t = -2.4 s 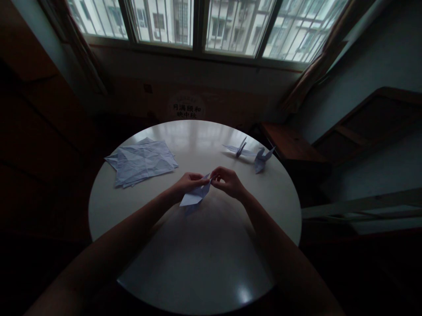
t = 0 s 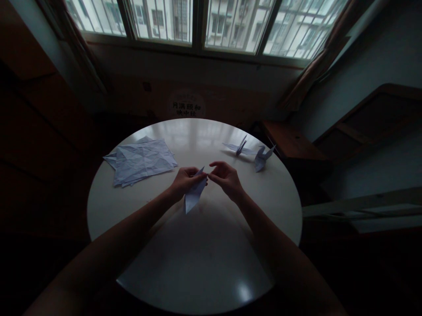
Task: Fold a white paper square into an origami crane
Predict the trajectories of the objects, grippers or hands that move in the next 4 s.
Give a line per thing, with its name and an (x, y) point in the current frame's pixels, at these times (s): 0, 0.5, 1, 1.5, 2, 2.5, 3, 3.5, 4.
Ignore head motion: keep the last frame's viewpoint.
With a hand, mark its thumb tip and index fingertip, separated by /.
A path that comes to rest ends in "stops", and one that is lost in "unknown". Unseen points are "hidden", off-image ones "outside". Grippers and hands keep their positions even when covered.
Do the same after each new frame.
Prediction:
white origami crane: (196, 189) (196, 189) (192, 191) (200, 185) (209, 168) (204, 169) (208, 175) (212, 172) (212, 172)
left hand: (209, 174)/(205, 179) (210, 174)/(205, 176) (206, 177)/(204, 178) (209, 177)/(205, 179) (205, 173)/(196, 169) (206, 172)/(202, 171) (211, 180)/(206, 179) stops
right hand: (208, 175)/(210, 166) (207, 176)/(210, 167) (205, 180)/(206, 169) (211, 170)/(210, 173) (223, 161)/(223, 165) (224, 160)/(216, 173) (213, 168)/(213, 172) (218, 164)/(217, 168) (219, 163)/(218, 166)

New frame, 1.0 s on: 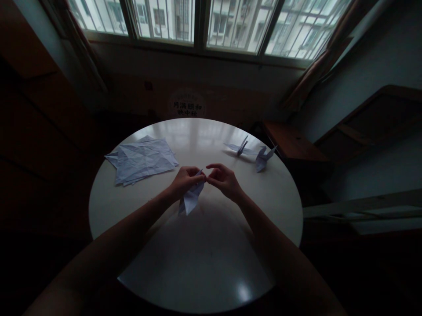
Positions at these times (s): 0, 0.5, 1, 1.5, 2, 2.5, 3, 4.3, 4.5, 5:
white origami crane: (193, 190) (200, 185) (210, 168) (205, 169) (209, 175) (213, 173) (213, 173) (213, 172) (213, 172) (218, 172)
left hand: (207, 177)/(205, 178) (210, 177)/(206, 179) (206, 173)/(197, 169) (207, 172)/(203, 171) (211, 180)/(207, 179) (212, 179)/(209, 179) (211, 178)/(208, 179) (210, 179)/(208, 179) (209, 178)/(207, 178) (206, 179)/(204, 171)
right hand: (206, 180)/(207, 169) (212, 170)/(211, 173) (224, 161)/(224, 166) (225, 161)/(217, 173) (214, 168)/(214, 172) (219, 164)/(217, 168) (220, 163)/(219, 166) (221, 163)/(222, 166) (221, 163)/(222, 165) (224, 165)/(227, 167)

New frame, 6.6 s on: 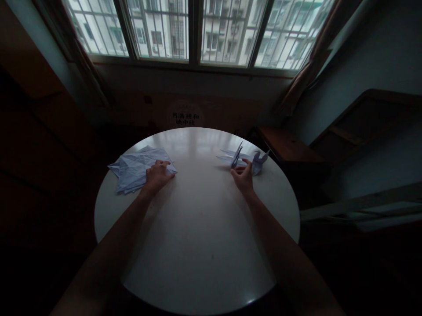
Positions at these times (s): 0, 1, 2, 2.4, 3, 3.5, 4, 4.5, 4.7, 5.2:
creased white paper square: (148, 166) (195, 179) (201, 188) stops
left hand: (174, 174)/(171, 164) (212, 204)/(214, 204) (207, 194)/(203, 177) (202, 186)/(197, 173) (204, 190)/(204, 180) (203, 190)/(204, 178) (197, 186)/(200, 177) (177, 178)/(178, 179) (178, 180)/(179, 178) (181, 184)/(181, 180)
right hand: (231, 169)/(241, 160) (220, 173)/(217, 173) (211, 187)/(209, 176) (211, 187)/(209, 177) (213, 186)/(210, 179) stops

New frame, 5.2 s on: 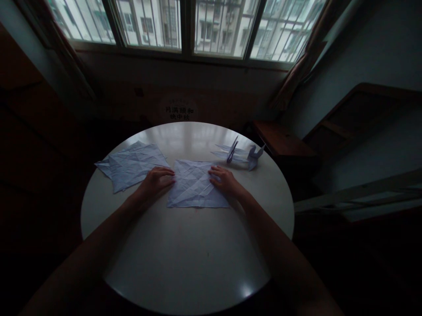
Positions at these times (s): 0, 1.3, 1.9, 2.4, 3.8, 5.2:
creased white paper square: (198, 183) (198, 182) (196, 183) (197, 183) (196, 182) (191, 172)
left hand: (175, 181)/(175, 177) (174, 182)/(173, 181) (172, 179)/(173, 175) (170, 180)/(173, 179) (174, 188)/(176, 179) (179, 189)/(181, 182)
right hand: (210, 180)/(207, 172) (212, 182)/(211, 176) (212, 177)/(214, 170) (217, 174)/(223, 178) (209, 181)/(207, 177) (203, 192)/(200, 178)

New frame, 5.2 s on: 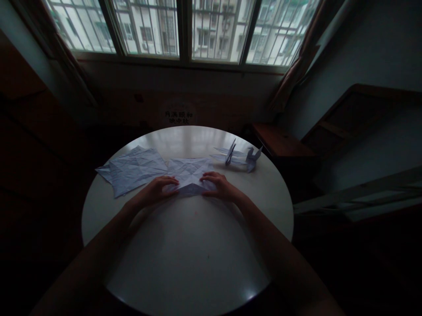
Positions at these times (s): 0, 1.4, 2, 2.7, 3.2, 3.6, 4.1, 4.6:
left hand: (178, 192)/(181, 186) (174, 181)/(175, 184) (172, 183)/(176, 177) (171, 183)/(173, 184) (169, 181)/(168, 185) (171, 181)/(166, 164) (176, 187)/(178, 182) (177, 190)/(181, 187)
right hand: (202, 195)/(199, 181) (209, 175)/(206, 171) (211, 174)/(207, 174) (213, 181)/(209, 183) (212, 179)/(212, 183) (212, 179)/(214, 164) (207, 180)/(204, 176) (204, 186)/(201, 182)

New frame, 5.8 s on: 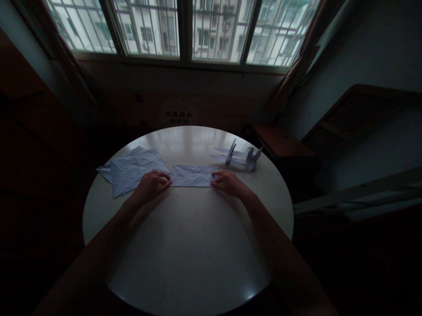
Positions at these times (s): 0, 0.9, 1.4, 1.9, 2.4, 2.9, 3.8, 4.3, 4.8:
left hand: (172, 182)/(170, 188) (176, 187)/(179, 186) (182, 188)/(186, 185) (197, 191)/(197, 187) (193, 186)/(194, 188) (194, 187)/(194, 188) (199, 195)/(204, 191) stops
right hand: (212, 183)/(211, 186) (206, 189)/(202, 180) (205, 188)/(202, 181) (202, 190)/(201, 182) (209, 190)/(201, 183) (213, 183)/(207, 181) (210, 180)/(210, 171) (208, 182)/(207, 174) (208, 183)/(208, 174)

